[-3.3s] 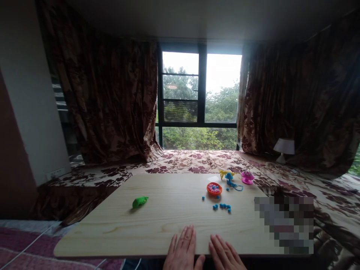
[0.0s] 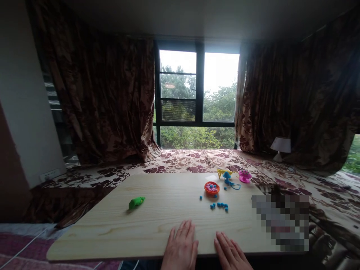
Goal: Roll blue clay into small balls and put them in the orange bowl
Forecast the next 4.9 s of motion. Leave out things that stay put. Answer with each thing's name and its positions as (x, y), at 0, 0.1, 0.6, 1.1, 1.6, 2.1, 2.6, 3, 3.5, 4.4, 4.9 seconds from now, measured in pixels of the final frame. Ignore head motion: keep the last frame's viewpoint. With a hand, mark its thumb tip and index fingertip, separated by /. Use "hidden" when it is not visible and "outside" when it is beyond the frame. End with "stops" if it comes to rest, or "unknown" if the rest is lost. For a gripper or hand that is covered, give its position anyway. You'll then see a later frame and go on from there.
small blue clay ball: (201, 197) (201, 197) (201, 197) (201, 197) (201, 197) (201, 197) (200, 196) (197, 197) (198, 196) (194, 194) (194, 198)
left hand: (196, 243)/(195, 226) (201, 241)/(201, 225) (198, 239)/(196, 222) (199, 240)/(195, 223) (195, 239)/(196, 225) (198, 191)/(199, 194) (201, 192)/(204, 191) (199, 192)/(201, 187) (196, 191)/(199, 191) (194, 188)/(195, 188) (191, 198)/(194, 194)
right hand: (224, 259)/(213, 242) (221, 255)/(211, 236) (221, 251)/(210, 230) (227, 251)/(214, 231) (230, 260)/(213, 235) (230, 201)/(225, 201) (228, 194)/(220, 193) (228, 190)/(224, 191) unknown

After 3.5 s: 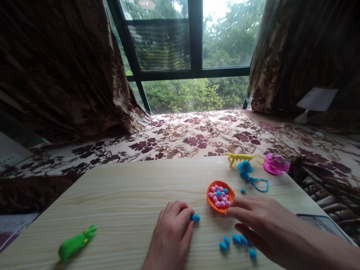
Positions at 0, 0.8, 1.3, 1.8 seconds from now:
small blue clay ball: (195, 218) (185, 231) (188, 224) (204, 231)
left hand: (191, 222)/(198, 217) (183, 239)/(187, 228) (181, 239)/(187, 223) (226, 259)/(225, 238)

